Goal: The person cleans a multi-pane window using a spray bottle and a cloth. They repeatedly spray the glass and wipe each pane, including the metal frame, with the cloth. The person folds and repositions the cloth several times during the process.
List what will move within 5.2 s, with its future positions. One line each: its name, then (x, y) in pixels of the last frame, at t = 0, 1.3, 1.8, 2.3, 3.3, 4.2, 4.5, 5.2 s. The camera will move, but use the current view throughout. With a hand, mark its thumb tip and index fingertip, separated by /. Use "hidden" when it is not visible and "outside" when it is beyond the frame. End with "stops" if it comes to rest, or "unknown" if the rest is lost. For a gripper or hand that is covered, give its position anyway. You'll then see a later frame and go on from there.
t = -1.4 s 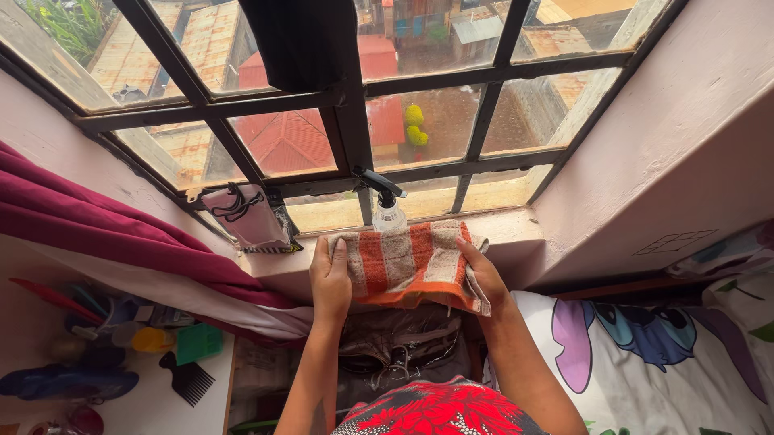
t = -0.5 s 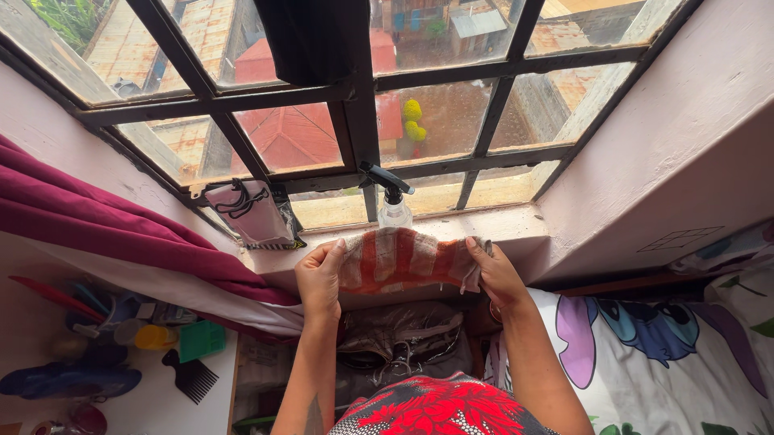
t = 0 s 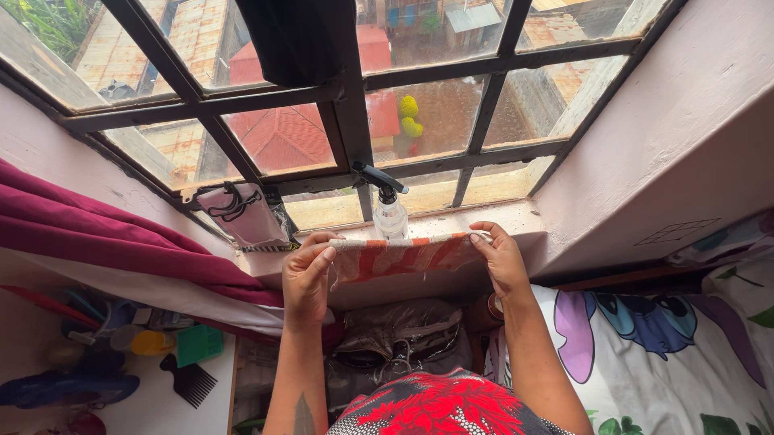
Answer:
orange and beige striped cloth: (402, 256) (392, 250) (396, 251) (425, 263) (420, 292) (417, 277) (408, 286) (419, 242)
left hand: (331, 253)/(339, 245) (315, 242)/(318, 235) (317, 244)/(314, 235) (367, 249)/(363, 244) (415, 256)/(423, 255) (372, 241)/(383, 245) (373, 238)/(382, 241) (434, 268)/(410, 217)
right hand: (473, 234)/(470, 226) (475, 234)/(470, 221) (481, 237)/(480, 233) (489, 238)/(487, 237) (425, 274)/(418, 246) (460, 254)/(439, 243) (448, 258)/(420, 254) (443, 290)/(402, 258)

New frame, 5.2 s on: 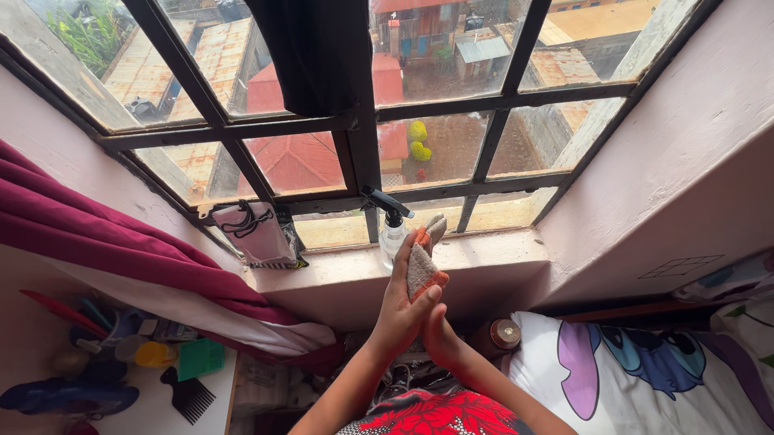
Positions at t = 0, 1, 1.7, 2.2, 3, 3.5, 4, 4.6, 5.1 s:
orange and beige striped cloth: (422, 260) (577, 166) (583, 18) (593, 44) (483, 18) (456, 18) (480, 28) (428, 6) (415, 5)
left hand: (437, 285)/(415, 235) (441, 86)/(414, 29) (420, 86)/(401, 41) (421, 82)/(405, 44) (366, 64)/(351, 19) (368, 67)/(352, 19) (374, 68)/(356, 23) (370, 70)/(352, 24) (366, 67)/(350, 25)
right hand: (445, 307)/(406, 274) (643, 213)/(615, 146) (524, 54)/(571, 6) (543, 65)/(596, 24) (414, 54)/outside (400, 65)/(417, 8) (427, 65)/(443, 20) (379, 47)/outside (376, 36)/outside

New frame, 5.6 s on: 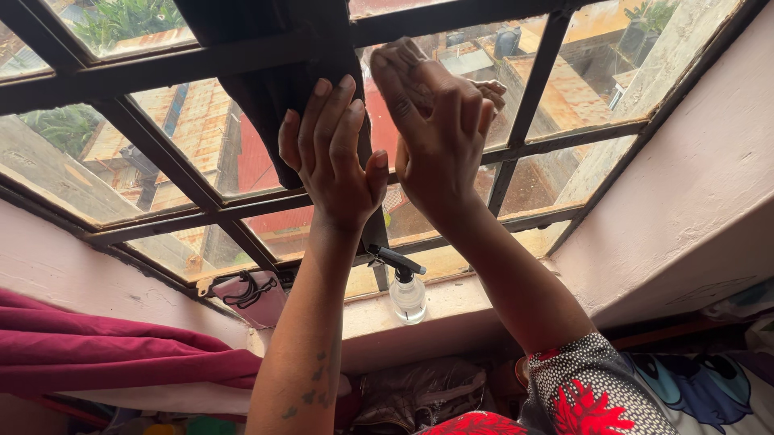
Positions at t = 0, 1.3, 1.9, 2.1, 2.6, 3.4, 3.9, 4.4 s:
orange and beige striped cloth: (429, 77) (530, 67) (532, 81) (524, 102) (485, 167) (518, 77) (520, 91) (498, 155)
left hand: (378, 149)/(360, 108) (394, 155)/(384, 114) (399, 155)/(387, 116) (398, 155)/(386, 114) (398, 151)/(385, 112) (390, 151)/(376, 113) stops
right hand: (407, 107)/(383, 59) (532, 99)/(536, 34) (530, 118)/(548, 58) (519, 141)/(538, 79) (491, 192)/(502, 141) (516, 99)/(543, 51) (520, 95)/(542, 54) (493, 177)/(512, 130)

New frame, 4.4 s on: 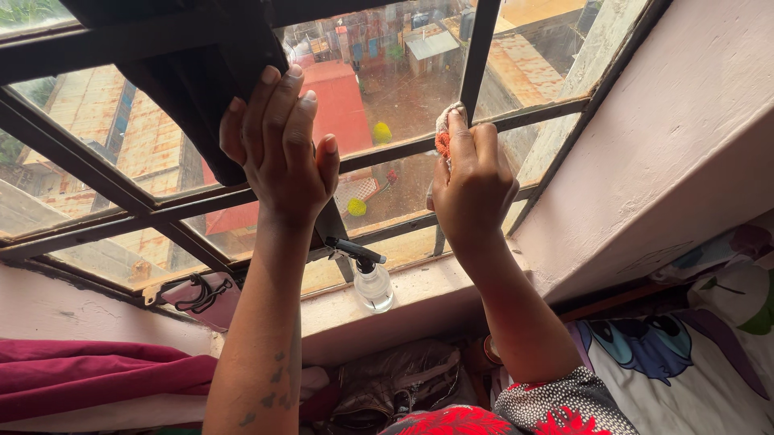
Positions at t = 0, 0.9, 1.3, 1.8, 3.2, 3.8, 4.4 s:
orange and beige striped cloth: (445, 137) (435, 78) (346, 113) (339, 72) (399, 158) (324, 150) (413, 91)
left hand: (326, 137)/(312, 100) (321, 139)/(306, 102) (296, 150)/(259, 99) (290, 143)/(270, 106) (302, 147)/(270, 103) (300, 150)/(270, 103) (307, 151)/(278, 107)
right hand: (443, 159)/(455, 110) (445, 57)/(459, 18) (365, 116)/(351, 94) (346, 79)/(338, 38) (405, 129)/(400, 131) (315, 148)/(325, 140) (436, 56)/(463, 71)

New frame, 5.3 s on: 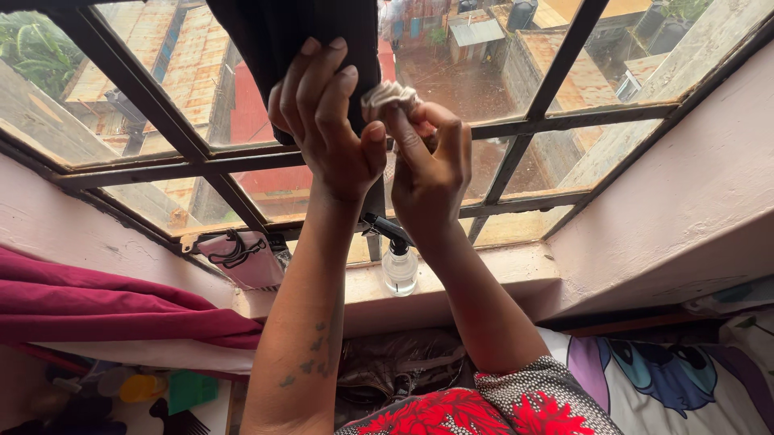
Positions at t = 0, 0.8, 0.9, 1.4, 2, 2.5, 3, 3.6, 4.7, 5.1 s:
orange and beige striped cloth: (392, 104) (481, 146) (509, 93) (362, 294) (357, 321) (326, 333) (271, 324) (204, 283) (56, 231) (124, 235)
clear spray bottle with black trigger: (399, 265) (399, 265) (399, 265) (399, 265) (399, 265) (393, 289) (349, 357) outside (132, 418) (194, 386)
left hand: (375, 122)/(352, 74) (339, 259)/(313, 225) (323, 271)/(300, 241) (384, 330)/(367, 289) (327, 328)/(353, 302) (298, 342)/(318, 311) (245, 335)/(270, 301) (165, 303)/(196, 266) (5, 267)/(55, 210) (69, 257)/(114, 204)
right hand: (402, 135)/(391, 110) (501, 156)/(483, 135) (514, 110)/(510, 88) (373, 294)/(368, 270) (407, 298)/(410, 280) (382, 266)/(396, 234) (344, 318)/(329, 291) (201, 401)/(190, 358) (49, 398)/(22, 368) (124, 339)/(105, 304)

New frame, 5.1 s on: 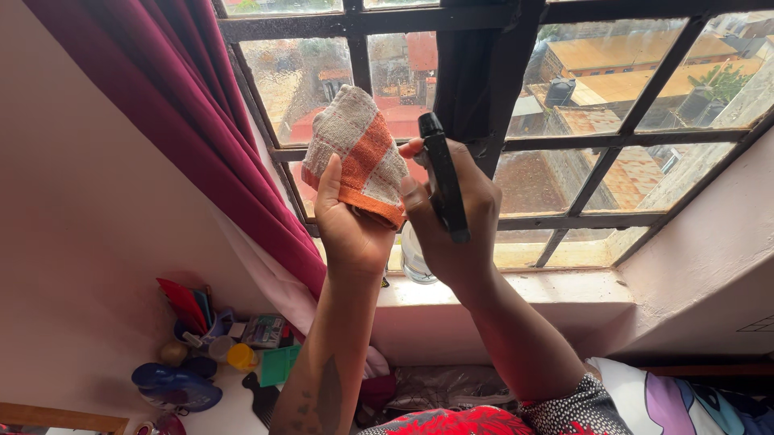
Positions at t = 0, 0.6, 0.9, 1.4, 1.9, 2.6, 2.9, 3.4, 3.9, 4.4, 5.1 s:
orange and beige striped cloth: (358, 155) (395, 206) (367, 221) (420, 219) (508, 216) (475, 247) (463, 249) (459, 245) (435, 224) (416, 87) (436, 77)
clear spray bottle with black trigger: (429, 230) (461, 266) (450, 288) (493, 283) (587, 280) (531, 257) (525, 254) stops
left hand: (331, 160)/(352, 136) (373, 209)/(392, 191) (350, 234)/(362, 213) (397, 224)/(416, 206) (484, 215)/(504, 200) (453, 245)/(465, 230) (443, 250)/(455, 236) (425, 244)/(448, 227) (387, 212)/(391, 199) (395, 140)/(370, 120) (401, 148)/(370, 136)
right hand: (412, 182)/(410, 158) (440, 223)/(440, 212) (410, 253)/(408, 239) (470, 249)/(470, 227) (570, 244)/(572, 228) (518, 237)/(514, 219) (518, 228)/(510, 215) (517, 263)/(518, 249) (472, 232)/(447, 218) (362, 160)/(396, 99) (389, 118)/(422, 74)

